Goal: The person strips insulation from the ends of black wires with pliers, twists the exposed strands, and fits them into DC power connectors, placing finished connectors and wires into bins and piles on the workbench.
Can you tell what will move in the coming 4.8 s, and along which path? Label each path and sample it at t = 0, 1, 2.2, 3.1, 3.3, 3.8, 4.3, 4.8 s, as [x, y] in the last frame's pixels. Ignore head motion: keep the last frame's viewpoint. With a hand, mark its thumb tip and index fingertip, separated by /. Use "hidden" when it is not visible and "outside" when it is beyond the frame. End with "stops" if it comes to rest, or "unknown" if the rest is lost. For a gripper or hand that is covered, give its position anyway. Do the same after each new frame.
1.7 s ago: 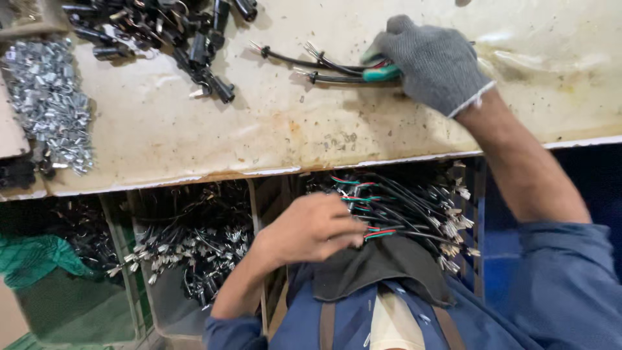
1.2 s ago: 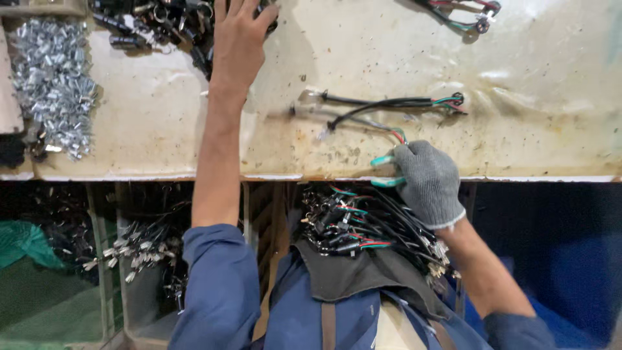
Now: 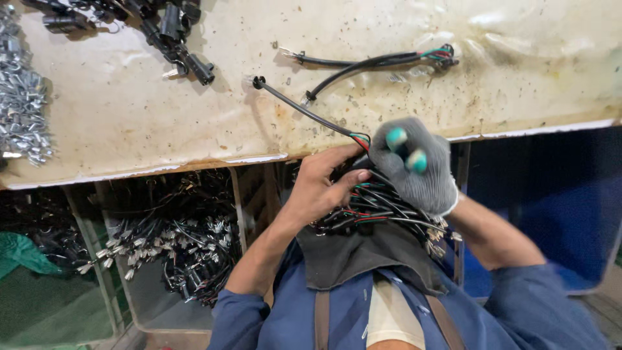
green-handled pliers: [405, 152] [432, 68] [406, 99] [492, 147] [503, 158] [415, 103] [396, 121] [416, 183]
black sleeved wire: [355, 64] [357, 62] [343, 79] [303, 119] [307, 141] [411, 216] hidden hidden
black sleeved wire: [371, 63] [371, 63] [371, 63] [371, 63] [371, 63] [357, 36] [344, 88] [345, 79]
black cylindrical connector: [342, 172] [341, 220] hidden hidden hidden hidden hidden hidden
black cylindrical connector: hidden [198, 68] [340, 157] [349, 164] [351, 178] [332, 194] hidden hidden
left hand: [365, 176]/[364, 148] [325, 166]/[318, 129] [360, 164]/[353, 141] [363, 168]/[366, 151] [367, 185]/[371, 156] [339, 215]/[351, 180] unknown
right hand: [383, 146]/[386, 138] [442, 67]/[441, 53] [416, 109]/[420, 90] [403, 150]/[407, 136] [439, 157]/[438, 140] [412, 105]/[417, 86] [405, 126]/[407, 116] [381, 153]/[388, 147]

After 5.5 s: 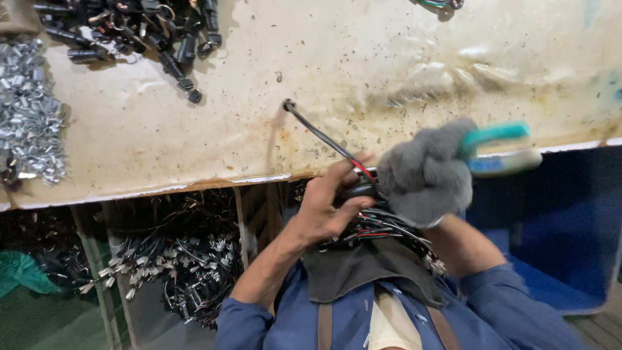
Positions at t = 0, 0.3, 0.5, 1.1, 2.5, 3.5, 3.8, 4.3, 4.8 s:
green-handled pliers: [481, 152] [392, 13] outside [366, 80] [394, 155] [392, 203] [516, 177] [411, 114] [430, 124]
black sleeved wire: [328, 141] [398, 225] hidden hidden hidden hidden hidden hidden hidden
black sleeved wire: hidden hidden hidden [360, 63] [353, 139] [304, 139] [307, 142] [382, 213] [381, 241]
black cylindrical connector: hidden hidden hidden hidden [347, 155] [343, 185] [351, 188] [331, 207] [312, 224]
left hand: [368, 201]/[369, 163] [332, 221]/[350, 187] [335, 136]/[340, 99] [294, 10]/outside [344, 169]/[349, 142] [358, 186]/[361, 173] [357, 194]/[366, 178] [347, 216]/[365, 174] [270, 116]/[252, 101]
right hand: [417, 160]/[426, 159] [387, 9]/outside outside [370, 82]/[377, 61] [407, 150]/[405, 137] [374, 196]/[370, 180] [425, 185]/[435, 178] [402, 115]/[404, 106] [425, 138]/[433, 109]

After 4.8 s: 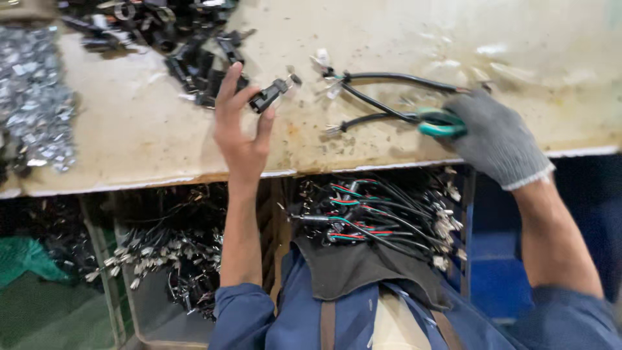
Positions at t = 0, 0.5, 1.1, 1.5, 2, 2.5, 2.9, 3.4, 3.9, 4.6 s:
green-handled pliers: [439, 124] [417, 154] [477, 122] [383, 210] [380, 218] [424, 162] [521, 181] [458, 108] [406, 149] [419, 168]
black sleeved wire: [374, 103] [395, 103] [395, 97] [321, 136] [331, 138] [336, 132] [341, 146] [404, 222] hidden hidden
black sleeved wire: [408, 78] [408, 78] [408, 78] [408, 78] [408, 78] [408, 78] [408, 78] [403, 76] [371, 92] [329, 122]
black cylindrical connector: [266, 97] [324, 165] [361, 166] [361, 165] [367, 171] [369, 177] [373, 189] hidden hidden hidden
black cylindrical connector: hidden hidden hidden hidden hidden hidden [233, 97] [233, 97] [249, 106] [359, 187]
left hand: [278, 112]/[260, 96] [338, 168]/[334, 161] [366, 170]/[373, 158] [369, 167]/[374, 153] [377, 172]/[382, 162] [383, 178]/[379, 166] [381, 195]/[387, 176] [348, 233]/[358, 195] [259, 112]/[241, 101] [373, 193]/[370, 168]
right hand: [434, 139]/[443, 110] [426, 139]/[433, 132] [431, 133]/[437, 116] [371, 210]/[366, 181] [382, 196]/[374, 185] [391, 165]/[394, 159] [443, 172]/[450, 161] [466, 107]/[473, 101] [408, 148]/[419, 136] [378, 185]/[384, 173]

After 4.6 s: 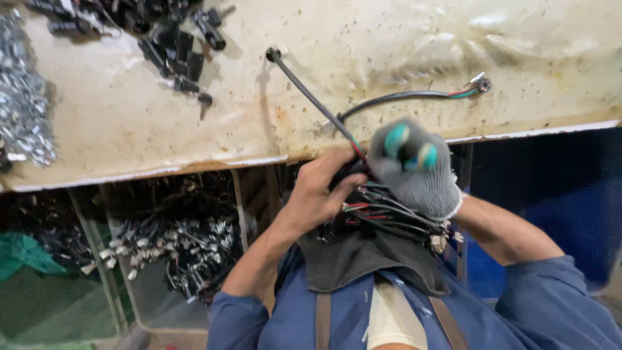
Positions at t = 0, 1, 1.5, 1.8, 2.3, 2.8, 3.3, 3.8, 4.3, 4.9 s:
green-handled pliers: [410, 150] [473, 121] [485, 98] [456, 113] [480, 76] [412, 145] [484, 114] [445, 48] hidden hidden
black sleeved wire: [316, 104] [320, 120] [381, 213] hidden hidden hidden hidden hidden hidden hidden
black sleeved wire: [408, 95] [408, 95] [405, 94] [387, 70] [381, 47] [342, 91] [332, 111] [437, 233] hidden hidden
black cylindrical connector: [348, 171] [351, 187] [304, 207] [304, 207] [304, 207] hidden hidden hidden hidden hidden
black cylindrical connector: [210, 32] [210, 32] [210, 32] [205, 25] [254, 80] [350, 168] [352, 180] hidden hidden hidden
left hand: [364, 178]/[360, 151] [370, 195]/[369, 162] [268, 134]/[282, 118] [221, 42]/[225, 28] [245, 80]/[255, 57] [363, 163]/[364, 144] [363, 186]/[366, 148] [364, 196]/[363, 166] [377, 219]/[398, 186] [390, 189]/[394, 177]
right hand: [369, 169]/[374, 157] [427, 146]/[434, 147] [474, 106]/[483, 82] [446, 100]/[462, 99] [429, 97]/[438, 84] [383, 151]/[384, 150] [440, 140]/[443, 145] [433, 84]/[446, 40] [405, 144]/[409, 129] [417, 226]/[427, 199]

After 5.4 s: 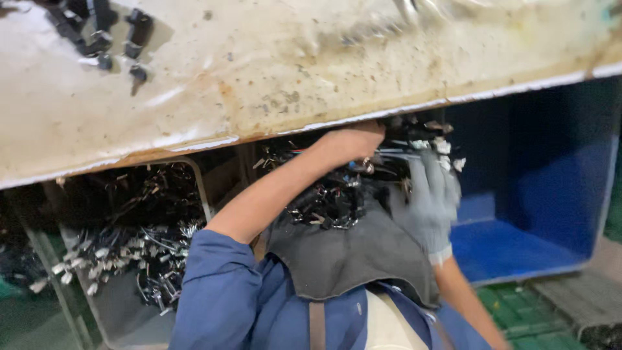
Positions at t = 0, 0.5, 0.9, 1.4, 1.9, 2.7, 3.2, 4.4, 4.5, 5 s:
bundle of wired connectors: [364, 175] [372, 167] [294, 176] [56, 304] [117, 277] [109, 263] stops
left hand: [370, 140]/[371, 119] [369, 161]/[370, 126] [323, 180]/[302, 121] [196, 206]/[154, 206] [227, 203]/[216, 200] [217, 195]/[225, 199] [207, 192]/[216, 197] [200, 199]/[213, 205] [198, 199]/[210, 203] [193, 195]/[204, 199]
right hand: [397, 184]/[418, 157] [364, 163]/[375, 149] [328, 175]/[335, 160] [170, 275]/[139, 258] [193, 234]/[180, 228] [371, 77]/[364, 79] [368, 62]/[365, 61] [350, 72]/[353, 63] [350, 74]/[353, 62] [347, 60]/[348, 56]

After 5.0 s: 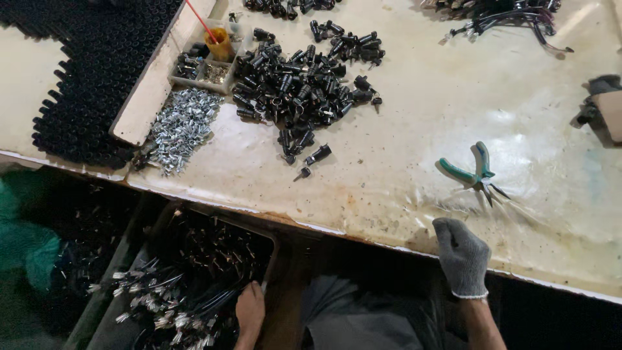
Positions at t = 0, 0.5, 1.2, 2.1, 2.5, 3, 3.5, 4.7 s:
left hand: [256, 277]/[258, 286] [257, 277]/[259, 285] [255, 277]/[254, 273] [283, 263]/[316, 246] [289, 263]/[313, 250] [297, 251]/[318, 241] [285, 233]/[326, 217] [182, 203]/[183, 197]
right hand: [440, 224]/[441, 222] [442, 222]/[444, 222] [440, 227]/[443, 226] [449, 306]/[430, 289] [442, 297]/[422, 279] [438, 283]/[420, 262] [434, 266]/[421, 229] [458, 261]/[459, 255]

